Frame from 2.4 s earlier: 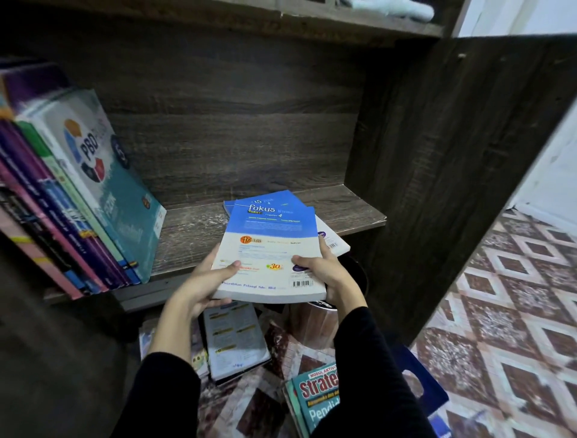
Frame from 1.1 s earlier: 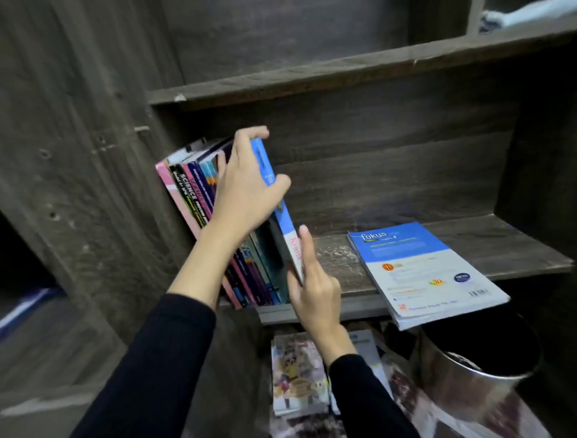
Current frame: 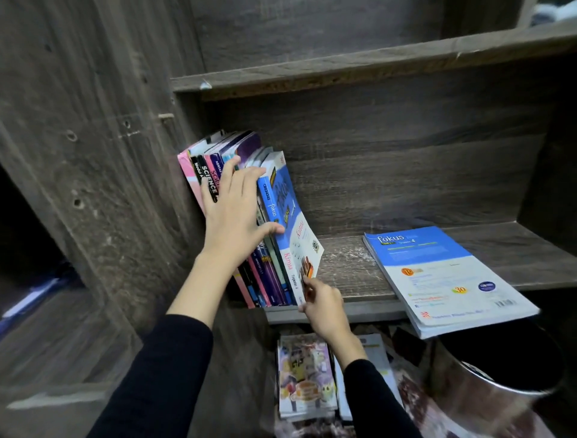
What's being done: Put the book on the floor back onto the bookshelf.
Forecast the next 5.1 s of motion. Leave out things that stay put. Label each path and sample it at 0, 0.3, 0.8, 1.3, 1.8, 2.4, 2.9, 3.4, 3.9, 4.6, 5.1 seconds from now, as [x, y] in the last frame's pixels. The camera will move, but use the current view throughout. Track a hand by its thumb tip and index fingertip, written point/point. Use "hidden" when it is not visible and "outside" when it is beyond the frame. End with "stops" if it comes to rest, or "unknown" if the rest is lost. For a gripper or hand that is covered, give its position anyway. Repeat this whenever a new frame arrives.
blue and white Fokus Fizik book: [440, 274] [440, 274] [440, 274] [440, 274] [440, 274] [434, 272] [433, 293] [434, 295] [435, 298] [423, 198] [322, 190]
left hand: [286, 225]/[260, 166] [282, 219]/[258, 168] [282, 216]/[257, 171] [280, 222]/[258, 173] [331, 296]/[324, 281] [415, 293]/[393, 280] [398, 296]/[383, 286] [404, 309]/[390, 277] [401, 309]/[381, 272] [360, 220]/[332, 195] [346, 176]/[305, 96]
right hand: [301, 305]/[304, 274] [304, 298]/[304, 273] [305, 292]/[303, 268] [309, 291]/[306, 270] [378, 291]/[378, 286] [495, 295]/[513, 284] [480, 300]/[496, 290] [471, 320]/[476, 285] [465, 315]/[474, 274] [439, 233]/[504, 162] [334, 248]/[342, 209]

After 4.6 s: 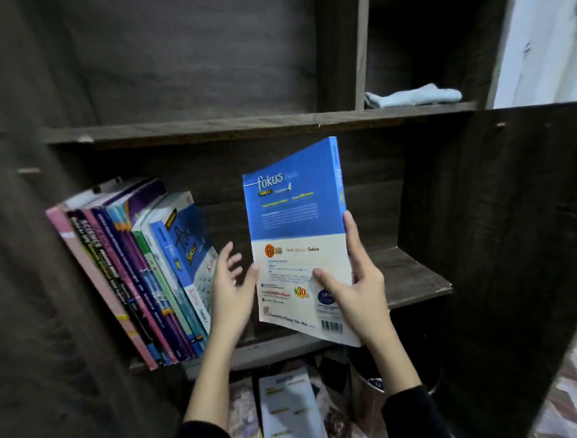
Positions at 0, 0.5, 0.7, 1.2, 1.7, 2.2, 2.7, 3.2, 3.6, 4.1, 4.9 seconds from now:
blue and white Fokus Fizik book: [299, 239] [223, 239] [205, 249] [212, 270] [223, 267] [220, 266] [203, 258] stops
left hand: [257, 262]/[231, 239] [231, 224]/[185, 155] [203, 244]/[165, 176] [206, 266]/[171, 208] [193, 258]/[170, 207] [184, 261]/[163, 219] [207, 275]/[195, 233] [375, 344]/[361, 323] outside/[405, 428] outside outside
right hand: [316, 269]/[347, 210] [229, 292]/[234, 253] [205, 307]/[209, 270] [201, 344]/[199, 286] [216, 350]/[219, 307] [215, 342]/[223, 310] [252, 334]/[253, 326] [413, 377]/[403, 359] outside outside outside

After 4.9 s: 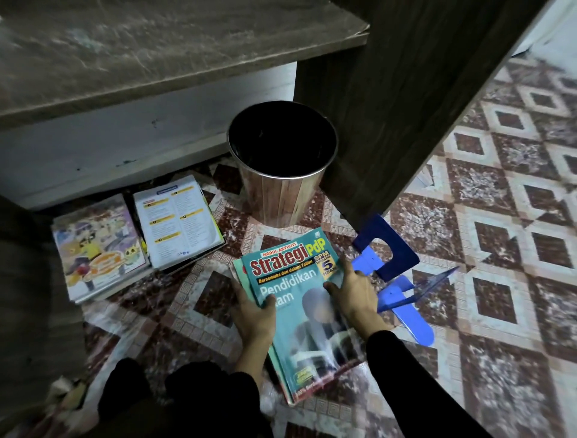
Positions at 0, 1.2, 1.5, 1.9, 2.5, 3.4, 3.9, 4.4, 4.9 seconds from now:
teal Strategi PdP book: [303, 312] [293, 310] [306, 300] hidden outside outside hidden hidden hidden
pink and white Anjakan Prima book: hidden hidden hidden outside outside outside outside [178, 42] [172, 33]
mint green OMG book: [241, 274] [223, 255] [192, 185] outside outside outside hidden outside outside
left hand: [272, 296]/[232, 280] [246, 280]/[215, 259] [234, 222]/[190, 194] [87, 6]/outside [9, 1]/outside [29, 84]/[28, 95] outside/[65, 22] [104, 39]/[60, 46] [117, 64]/[84, 55]
right hand: [325, 281]/[341, 259] [311, 276]/[336, 240] [323, 222]/[363, 171] [270, 25]/outside [136, 3]/outside [145, 138]/[38, 98] outside [226, 52]/[305, 57] [212, 61]/[289, 78]

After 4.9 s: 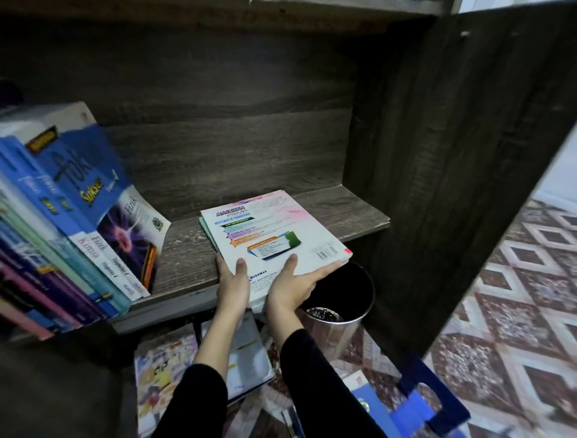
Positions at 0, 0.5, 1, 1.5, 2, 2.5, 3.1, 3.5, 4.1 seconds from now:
pink and white Anjakan Prima book: [272, 239] [265, 241] [257, 254] [257, 241] [153, 170] [88, 194] [102, 218] [107, 212] [108, 206]
mint green OMG book: [207, 234] [281, 244] stops
left hand: [239, 256]/[217, 248] [248, 265]/[229, 254] [218, 272]/[220, 263] [210, 269]/[202, 249] [111, 160]/[84, 144] [55, 146]/[12, 69] [89, 206]/[28, 117] [86, 210]/[21, 113] [89, 198]/[9, 111]
right hand: [295, 255]/[342, 264] [280, 256]/[330, 227] [284, 261]/[306, 241] [286, 249]/[289, 219] [193, 233]/[191, 168] [133, 275]/[120, 212] [137, 321]/[129, 243] [139, 315]/[139, 254] [147, 292]/[140, 246]

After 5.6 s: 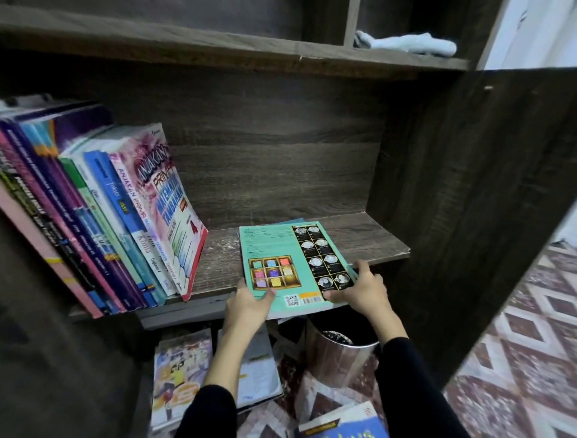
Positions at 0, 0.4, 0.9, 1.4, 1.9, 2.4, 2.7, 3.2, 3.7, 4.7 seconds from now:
teal Strategi PdP book: [290, 220] [290, 220] [290, 220] [290, 220] [290, 220] [290, 220] [290, 220] [290, 220] [290, 220] [295, 263]
mint green OMG book: [293, 265] [293, 281] [292, 274] [287, 203] [207, 169] [165, 205] [165, 213] [173, 211] [172, 210] [164, 230]
left hand: [274, 287]/[257, 282] [268, 309]/[253, 281] [262, 304]/[253, 269] [251, 260]/[233, 221] [226, 105]/[165, 46] [162, 178]/[143, 121] [171, 193]/[133, 138] [163, 204]/[130, 131] [164, 204]/[128, 134] [285, 287]/[262, 277]
right hand: [323, 294]/[351, 264] [317, 290]/[332, 263] [312, 288]/[330, 250] [318, 236]/[350, 179] [224, 236]/[239, 193] [165, 274]/[172, 236] [158, 280]/[174, 237] [188, 302]/[190, 252] [194, 291]/[193, 256] [330, 281]/[352, 262]

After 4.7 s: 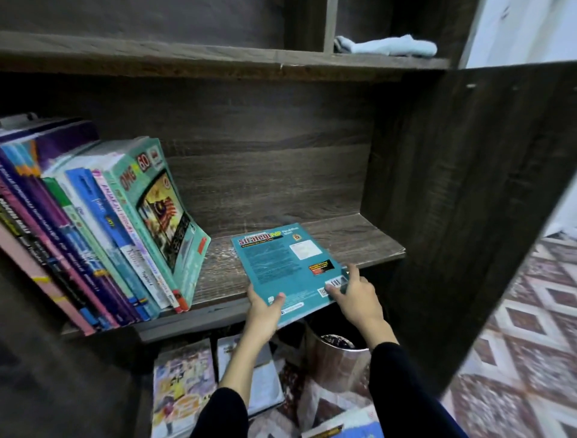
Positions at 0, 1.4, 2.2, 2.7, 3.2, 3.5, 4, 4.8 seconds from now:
blue and white Fokus Kimia book: [115, 241] [115, 241] [115, 241] [115, 241] [115, 241] [115, 241] [115, 241] [92, 245]
teal Strategi PdP book: [288, 269] [293, 251] [167, 197] [153, 221] [159, 226] [158, 227] [155, 222] [151, 216]
left hand: [280, 294]/[257, 284] [264, 281]/[243, 249] [184, 176]/[117, 81] [162, 217]/[117, 145] [155, 221]/[125, 146] [158, 213]/[125, 144] [126, 218]/[66, 145] [104, 197]/[78, 173]
right hand: [326, 285]/[347, 265] [315, 270]/[336, 221] [183, 264]/[197, 218] [154, 288]/[165, 251] [188, 312]/[180, 259] [191, 302]/[181, 257] [150, 284]/[172, 239] [156, 284]/[176, 240]

